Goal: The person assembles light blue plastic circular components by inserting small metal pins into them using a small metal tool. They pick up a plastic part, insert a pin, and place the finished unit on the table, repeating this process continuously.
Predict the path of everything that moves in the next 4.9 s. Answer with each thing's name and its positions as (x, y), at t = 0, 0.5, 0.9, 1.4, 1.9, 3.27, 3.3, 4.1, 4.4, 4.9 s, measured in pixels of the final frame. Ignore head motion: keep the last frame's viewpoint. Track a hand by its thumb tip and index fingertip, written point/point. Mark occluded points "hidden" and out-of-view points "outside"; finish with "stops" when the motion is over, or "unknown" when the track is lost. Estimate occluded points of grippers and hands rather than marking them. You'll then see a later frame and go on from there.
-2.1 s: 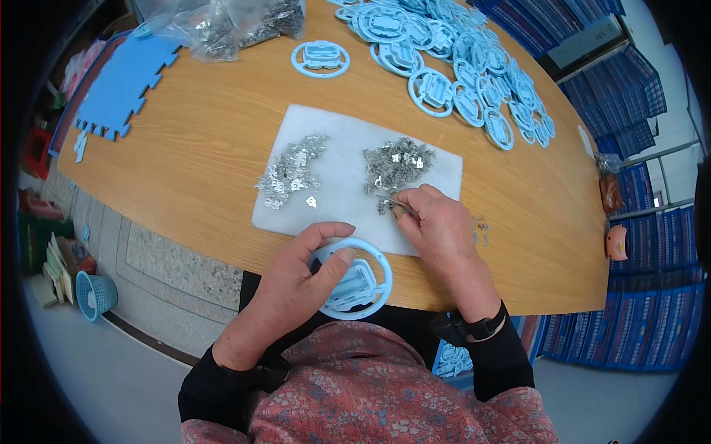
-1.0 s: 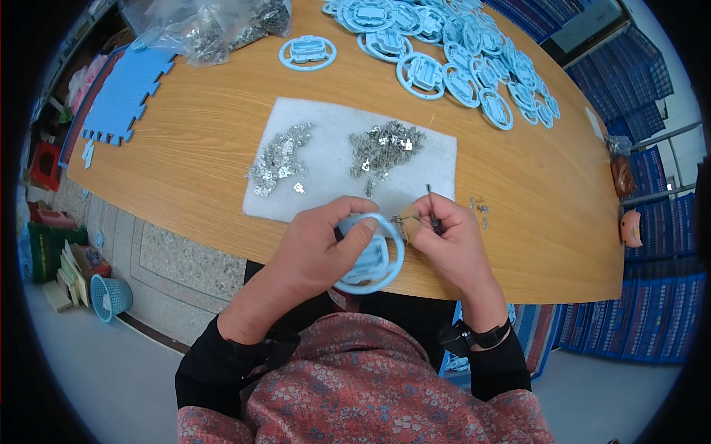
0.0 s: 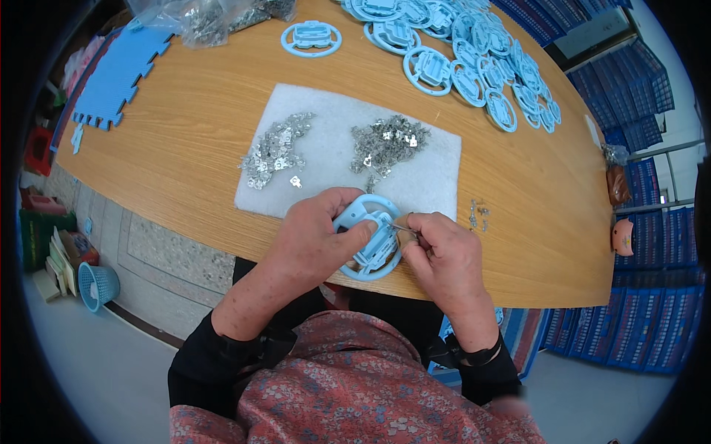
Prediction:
light blue plastic wheel: (368, 238) (375, 239) (375, 269) (341, 249) (325, 285) (344, 248) stops
thin metal hand tool: (409, 231) (434, 218) (432, 231) (418, 253) (392, 213) (382, 228) (382, 228) (369, 245) (371, 244) (374, 242)
small flat metal contact: (295, 181) (295, 181) (295, 181) (295, 181) (295, 181) (356, 223) (355, 224) hidden hidden hidden
left hand: (370, 227)/(362, 201) (368, 230)/(364, 198) (369, 264)/(394, 216) (353, 223)/(380, 219) (314, 263)/(333, 229) (335, 206)/(340, 203) stops
right hand: (409, 238)/(408, 222) (413, 226)/(407, 221) (409, 241)/(398, 245) (381, 249)/(386, 214) (361, 230)/(354, 209) (372, 238)/(371, 225) (372, 238)/(370, 225) (370, 254)/(364, 228) (373, 253)/(359, 222) (386, 254)/(371, 229)

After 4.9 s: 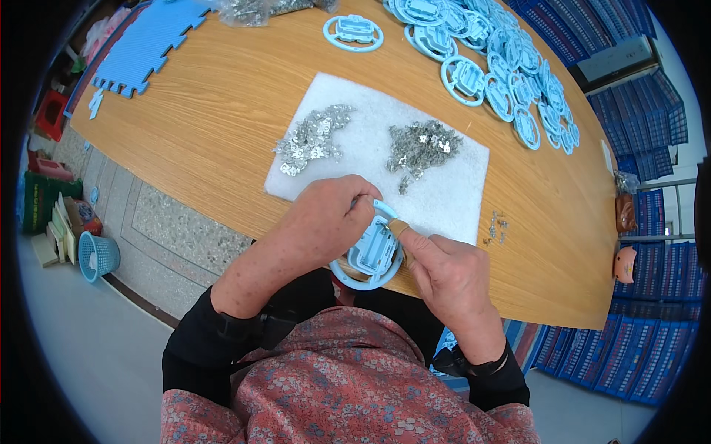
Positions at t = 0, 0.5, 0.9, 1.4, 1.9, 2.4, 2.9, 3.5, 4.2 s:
light blue plastic wheel: (368, 246) (365, 245) (376, 248) (415, 286) (400, 268) (411, 267) (509, 349) hidden hidden
light blue plastic wheel: (464, 80) (464, 80) (464, 80) (464, 80) (464, 80) (464, 80) (464, 80) (456, 80) (444, 79)
thin metal hand tool: (402, 242) (406, 240) (445, 243) (455, 253) (451, 251) (473, 255) (506, 277) (530, 293) (513, 278)
left hand: (366, 200)/(369, 200) (368, 201)/(372, 198) (375, 202)/(384, 208) (412, 261)/(423, 232) (419, 251)/(432, 249) (442, 259)/(457, 243) (469, 121)/(463, 108) (447, 92)/(458, 57) (451, 98)/(444, 41)
right hand: (410, 256)/(400, 229) (408, 263)/(402, 236) (425, 257)/(430, 229) (451, 264)/(432, 253) (427, 266)/(429, 263) (446, 268)/(439, 263) (518, 354)/(515, 354) (528, 294)/(526, 294) (508, 270)/(504, 272)

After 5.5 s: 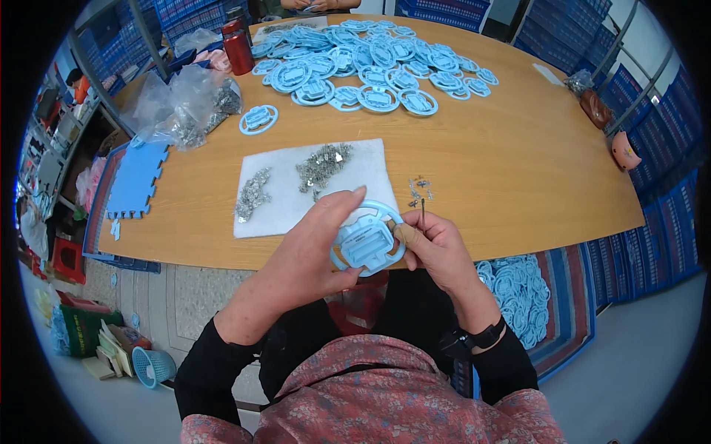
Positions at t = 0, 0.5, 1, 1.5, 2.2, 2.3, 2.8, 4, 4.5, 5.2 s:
light blue plastic wheel: (367, 238) (378, 236) (377, 246) (376, 264) (396, 262) (393, 262) (369, 253) stops
thin metal hand tool: (422, 216) (434, 226) (425, 226) (418, 202) (442, 218) (439, 217) (422, 237) (387, 259) hidden hidden
small metal contact clip: (413, 203) (413, 203) (413, 203) (412, 201) (410, 226) (407, 226) (393, 236) hidden hidden hidden
left hand: (353, 268)/(362, 188) (341, 237)/(346, 216) (366, 223)/(372, 207) (372, 244)/(381, 237) (401, 227)/(402, 228) (398, 227)/(399, 229) (365, 224)/(370, 222) (370, 237)/(364, 226) (360, 231)/(366, 222) (355, 227)/(365, 224)
right hand: (400, 227)/(391, 229) (412, 233)/(404, 235) (404, 239)/(396, 241) (418, 210)/(418, 200) (417, 229)/(413, 224) (415, 230)/(412, 225) (404, 245)/(406, 235) (390, 260)/(382, 240) (398, 257)/(389, 232) (399, 258)/(382, 242)

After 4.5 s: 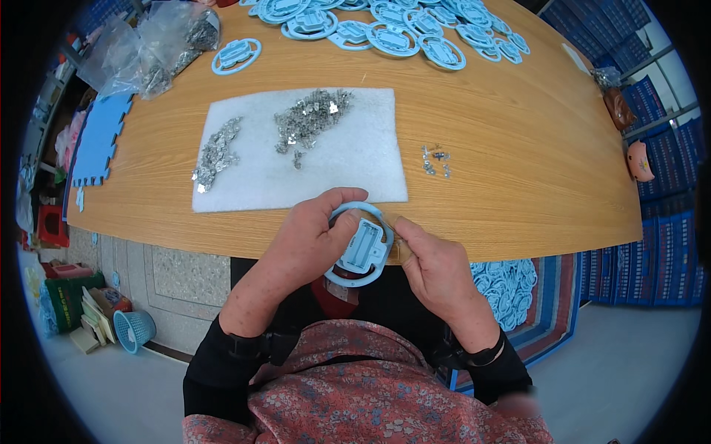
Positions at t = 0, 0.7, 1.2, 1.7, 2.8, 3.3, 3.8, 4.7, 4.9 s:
light blue plastic wheel: (357, 244) (359, 244) (358, 246) (358, 245) (359, 246) (359, 247) (362, 247) (375, 266) (385, 273)
left hand: (354, 213)/(362, 198) (347, 207)/(361, 200) (348, 207)/(361, 201) (349, 207)/(361, 200) (350, 208)/(362, 201) (349, 207)/(362, 201) (350, 208)/(362, 202) (361, 230)/(381, 217) (367, 248)/(384, 224)
right hand: (399, 252)/(392, 219) (400, 252)/(381, 230) (400, 249)/(384, 225) (401, 249)/(384, 229) (403, 249)/(387, 229) (399, 248)/(382, 226) (403, 250)/(385, 227) (410, 246)/(397, 247) (414, 250)/(403, 251)

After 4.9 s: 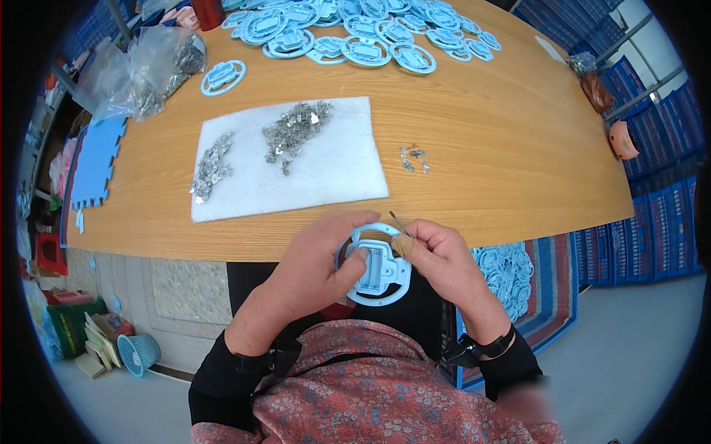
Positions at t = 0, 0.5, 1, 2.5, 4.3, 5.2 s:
light blue plastic wheel: (373, 264) (335, 249) (341, 246) (300, 247) (323, 253) (308, 268)
thin metal hand tool: (400, 224) (386, 260) (373, 270) (327, 170) (376, 203) (361, 240)
left hand: (354, 242)/(368, 218) (346, 231)/(368, 216) (336, 223)/(353, 207) (296, 203)/(301, 202) (312, 249)/(305, 205) (296, 239)/(326, 236)
right hand: (398, 240)/(389, 243) (372, 258)/(360, 229) (357, 282)/(350, 246) (310, 194)/(319, 188) (350, 216)/(344, 228) (326, 244)/(333, 228)

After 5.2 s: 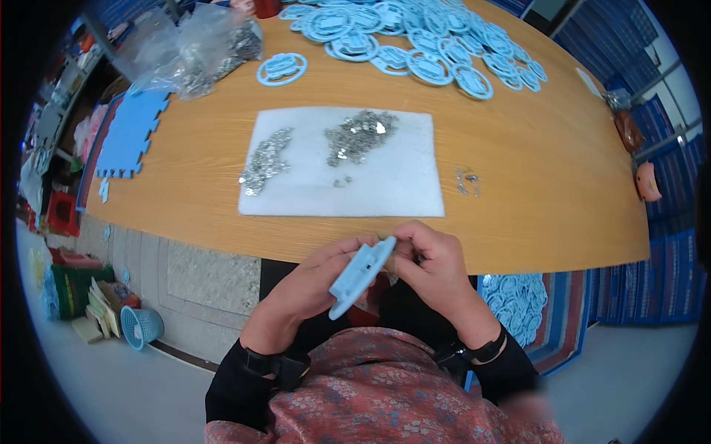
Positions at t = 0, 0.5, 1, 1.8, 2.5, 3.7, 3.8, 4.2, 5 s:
light blue plastic wheel: (362, 276) (330, 273) (310, 260) (346, 256) (348, 255) (350, 255) (362, 269) (383, 281) (357, 279)
thin metal hand tool: (417, 255) (310, 170) (323, 157) (353, 242) hidden (398, 226) (394, 235) (433, 236) (434, 250)
small flat metal contact: hidden hidden (304, 181) (345, 240) hidden hidden hidden hidden hidden
left hand: (356, 247)/(383, 248) (320, 260)/(325, 230) (283, 235)/(297, 219) (331, 220)/(339, 214) (330, 218)/(340, 214) (331, 223)/(346, 217) (341, 235)/(355, 227) (362, 263)/(378, 236) (371, 267)/(407, 237)
right hand: (383, 255)/(392, 240) (314, 181)/(308, 168) (317, 178)/(320, 179) (359, 248)/(356, 235) (372, 258)/(361, 231) (381, 242)/(384, 234) (391, 244)/(384, 253) (420, 259)/(415, 274) (406, 274)/(404, 265)

